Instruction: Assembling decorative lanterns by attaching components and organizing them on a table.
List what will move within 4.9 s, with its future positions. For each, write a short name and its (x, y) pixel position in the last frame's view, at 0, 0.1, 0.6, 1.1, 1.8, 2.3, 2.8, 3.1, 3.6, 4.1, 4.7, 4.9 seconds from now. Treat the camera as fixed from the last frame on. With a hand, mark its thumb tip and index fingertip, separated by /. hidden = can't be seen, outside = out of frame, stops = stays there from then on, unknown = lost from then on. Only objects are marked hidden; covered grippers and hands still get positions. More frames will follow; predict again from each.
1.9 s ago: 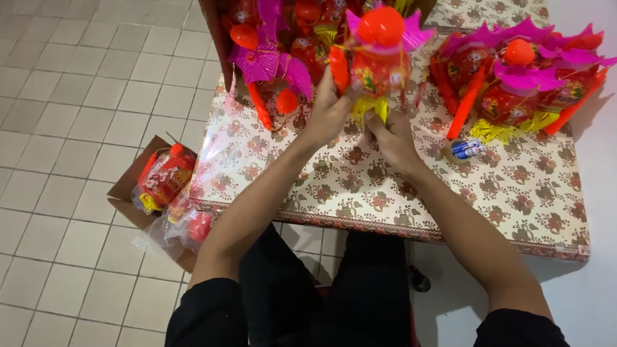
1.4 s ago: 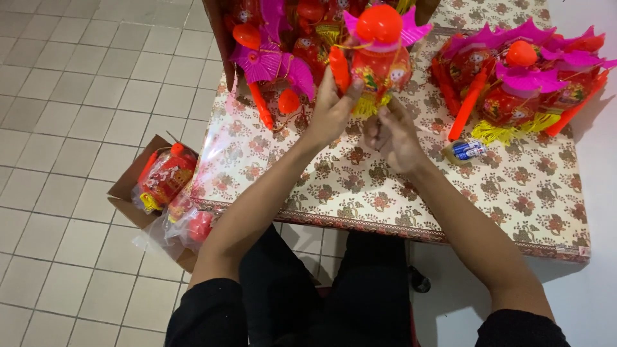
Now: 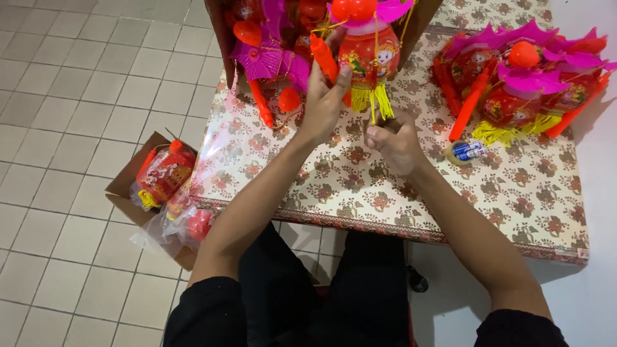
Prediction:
red lantern with pink roof and yellow tassel: (369, 52) (368, 50) (372, 52) (382, 60) (390, 69) (383, 62) (371, 50) (370, 48) (398, 81) (417, 69) stops
left hand: (348, 65)/(338, 28) (349, 64)/(337, 32) (354, 68)/(344, 34) (371, 80)/(370, 55) (373, 91)/(370, 63) (368, 81)/(359, 52) (353, 68)/(341, 37) (351, 65)/(341, 30) (376, 87)/(382, 53) (354, 72)/(368, 73) (350, 70)/(369, 57) (343, 64)/(365, 72)
right hand: (366, 130)/(371, 129) (366, 130)/(371, 132) (363, 127)/(360, 102) (368, 115)/(371, 117) (371, 110)/(378, 115) (367, 118)/(367, 115) (355, 123)/(352, 124) (384, 116)/(377, 100) (413, 98)/(424, 68) (427, 80)/(441, 63) (429, 84)/(450, 65) (422, 88)/(436, 66)

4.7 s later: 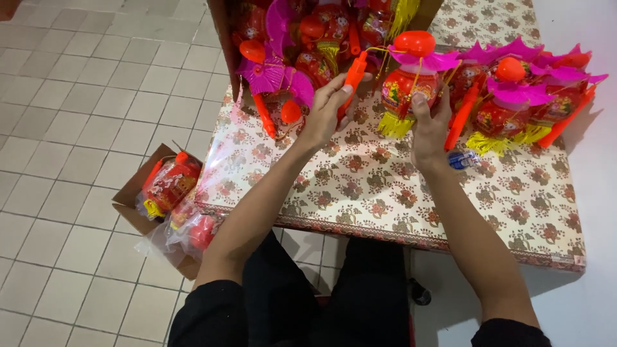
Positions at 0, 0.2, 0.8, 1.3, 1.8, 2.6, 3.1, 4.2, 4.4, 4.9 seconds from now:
red lantern with pink roof and yellow tassel: (411, 83) (407, 84) (415, 82) (479, 83) outside outside outside (603, 159) stops
red lantern with pink roof and yellow tassel: (505, 112) (505, 112) (505, 112) (505, 112) (505, 112) (505, 112) (505, 112) (460, 127) (491, 120) (520, 96)
left hand: (349, 83)/(367, 72) (343, 79)/(363, 85) (365, 95)/(370, 66) (428, 106)/(424, 78) (590, 153)/(574, 132) (564, 156)/(576, 134) (561, 154)/(551, 148) (448, 106)/(427, 108) (435, 101)/(431, 103) (475, 112)/(481, 73)
right hand: (423, 96)/(443, 80) (417, 100)/(430, 80) (423, 95)/(441, 82) (466, 90)/(501, 72) outside (611, 140)/outside (591, 146)/outside (458, 150)/(483, 111) (480, 138)/(522, 112) (516, 105)/(552, 99)

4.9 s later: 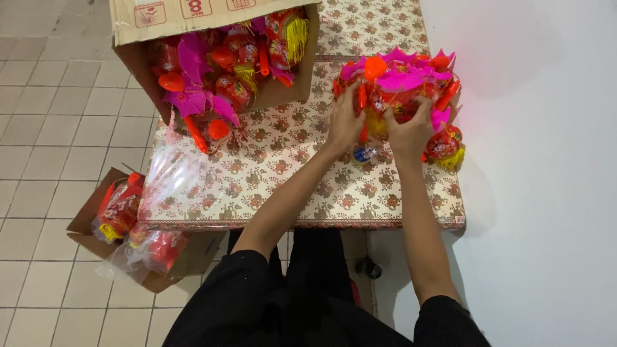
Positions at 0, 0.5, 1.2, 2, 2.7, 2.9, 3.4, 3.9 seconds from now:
red lantern with pink roof and yellow tassel: (443, 142) (443, 142) (443, 142) (442, 138) (448, 117) (448, 117) (448, 125) (441, 123)
left hand: (363, 113)/(361, 83) (347, 51)/(369, 27) (360, 70)/(368, 48) (362, 105)/(358, 75) (360, 115)/(364, 87) (361, 117)/(365, 87) (350, 110)/(357, 92) (315, 133)/(321, 128)
right hand: (387, 105)/(410, 99) (377, 104)/(405, 100) (387, 120)/(412, 108) (431, 150)/(460, 131) (437, 121)/(465, 118) (438, 118)/(466, 114) (436, 131)/(462, 129) (424, 139)/(426, 135)

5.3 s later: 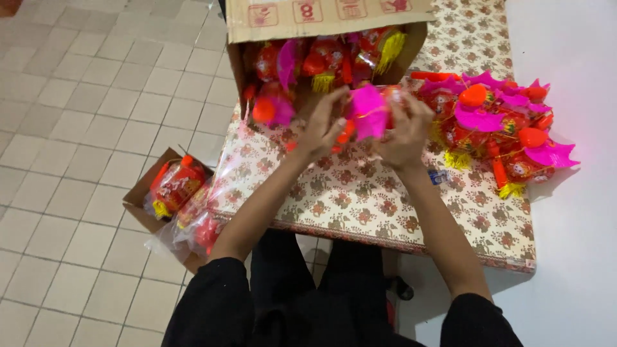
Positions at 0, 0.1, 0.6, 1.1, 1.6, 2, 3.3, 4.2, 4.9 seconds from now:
red lantern with pink roof and yellow tassel: (380, 110) (406, 107) (403, 109) (371, 126) (373, 113) stops
orange lantern handle tube: (292, 147) (347, 151) (367, 178) (368, 151) (364, 148) (366, 140) (359, 136) (360, 138) (364, 138)
orange handle cap: hidden hidden (361, 144) (346, 129) (347, 128) (357, 114) (349, 109) stops
left hand: (347, 120)/(349, 89) (362, 119)/(358, 76) (359, 151)/(363, 142) (343, 111)/(352, 130) (351, 115)/(340, 134) (362, 120)/(370, 107) (354, 108)/(362, 102) (358, 113)/(362, 107) (363, 115)/(362, 117)
right hand: (367, 117)/(387, 93) (382, 118)/(424, 90) (383, 125)/(419, 95) (354, 143)/(379, 114) (374, 131)/(359, 125) (373, 129)/(363, 142) (373, 133)/(356, 132) (356, 138)/(365, 132) (361, 140)/(369, 130)

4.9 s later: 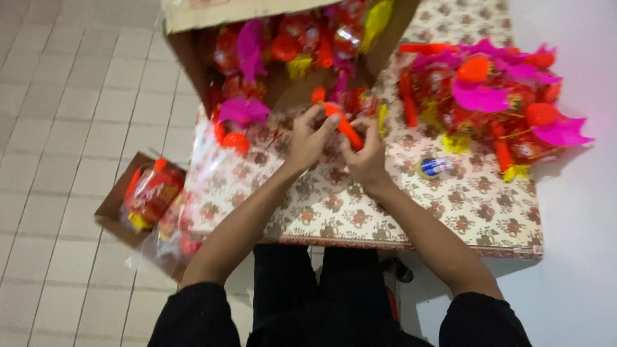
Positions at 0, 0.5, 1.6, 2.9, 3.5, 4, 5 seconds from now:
orange lantern handle tube: (350, 133) (350, 132) (356, 135) (345, 124) (357, 152) (334, 135) (342, 139)
orange handle cap: (332, 110) (335, 116) (325, 138) hidden (313, 148) hidden hidden
blue and white batteries: (434, 167) (434, 167) (434, 167) (434, 167) (436, 167) (361, 141) (367, 137)
left hand: (346, 114)/(344, 115) (347, 119)/(347, 116) (329, 120)/(323, 140) (348, 130)/(354, 115) (370, 165)/(362, 150) (350, 141)/(342, 132) (348, 142)/(344, 140)
right hand: (346, 138)/(354, 125) (349, 133)/(350, 132) (353, 137)/(355, 132) (372, 145)/(376, 131) (429, 164)/(442, 162) (349, 144)/(361, 131) (364, 142)/(388, 137)

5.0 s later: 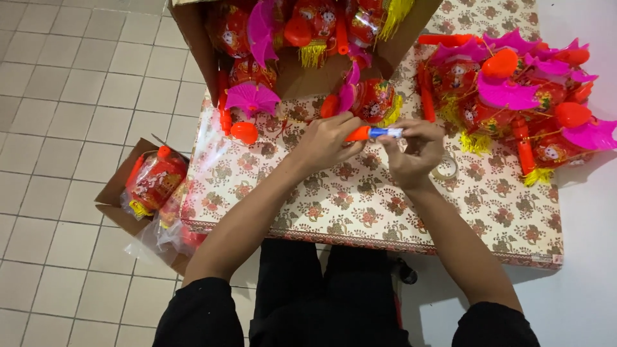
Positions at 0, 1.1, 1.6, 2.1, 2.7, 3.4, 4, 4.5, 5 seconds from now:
orange lantern handle tube: (357, 134) (402, 116) (387, 116) (373, 122) (379, 130) (369, 124) (368, 130) (368, 129) (369, 125)
orange handle cap: hidden (333, 141) (350, 119) (348, 115) (350, 122) (348, 118) (351, 124) (351, 122) (350, 117)
blue and white batteries: (386, 133) (407, 103) (387, 106) hidden hidden hidden hidden hidden hidden
left hand: (362, 138)/(359, 135) (349, 161)/(337, 139) (352, 135)/(352, 115) (352, 126)/(357, 109) (351, 131)/(358, 117) (351, 129)/(360, 114) (352, 131)/(360, 118) (356, 131)/(361, 118) (354, 127)/(360, 112)
right hand: (381, 138)/(408, 134) (388, 122)/(382, 119) (392, 122)/(372, 123) (365, 126)/(371, 117) (370, 129)/(380, 126) (370, 132)/(369, 116) (374, 128)/(367, 126) (374, 127)/(370, 119) (372, 130)/(367, 114)

